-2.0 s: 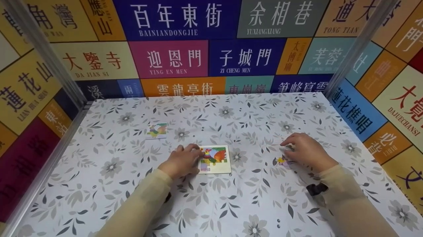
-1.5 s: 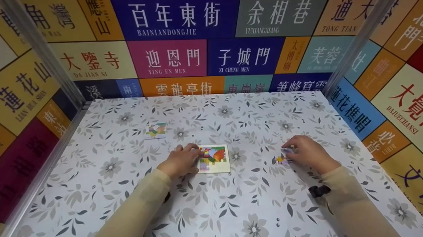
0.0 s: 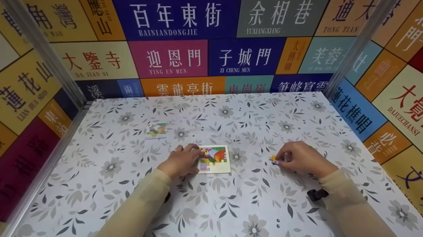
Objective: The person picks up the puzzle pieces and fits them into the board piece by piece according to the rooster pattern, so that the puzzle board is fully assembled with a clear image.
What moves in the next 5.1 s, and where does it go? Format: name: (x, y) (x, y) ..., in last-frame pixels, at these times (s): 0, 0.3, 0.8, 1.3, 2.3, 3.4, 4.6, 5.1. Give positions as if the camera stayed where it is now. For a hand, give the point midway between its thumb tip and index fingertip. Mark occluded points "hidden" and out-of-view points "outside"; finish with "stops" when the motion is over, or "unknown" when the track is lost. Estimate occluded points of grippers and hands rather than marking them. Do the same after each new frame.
yellow and purple puzzle piece: (274, 159) (266, 161) (252, 161) (239, 164) (217, 166) (212, 167) stops
right hand: (281, 159) (272, 160) (257, 161) (246, 163) (226, 167) (220, 166) (268, 149) (283, 146)

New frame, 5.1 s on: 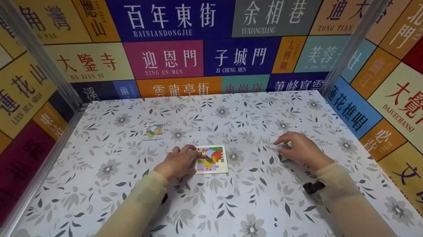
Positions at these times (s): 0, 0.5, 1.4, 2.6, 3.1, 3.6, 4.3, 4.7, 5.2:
green and purple puzzle piece: (286, 147) (286, 147) (285, 149) (266, 152) (254, 155) (241, 159) (224, 164) (221, 165) (218, 166)
right hand: (280, 144) (285, 146) (290, 148) (271, 151) (260, 154) (248, 158) (233, 164) (228, 165) (226, 166)

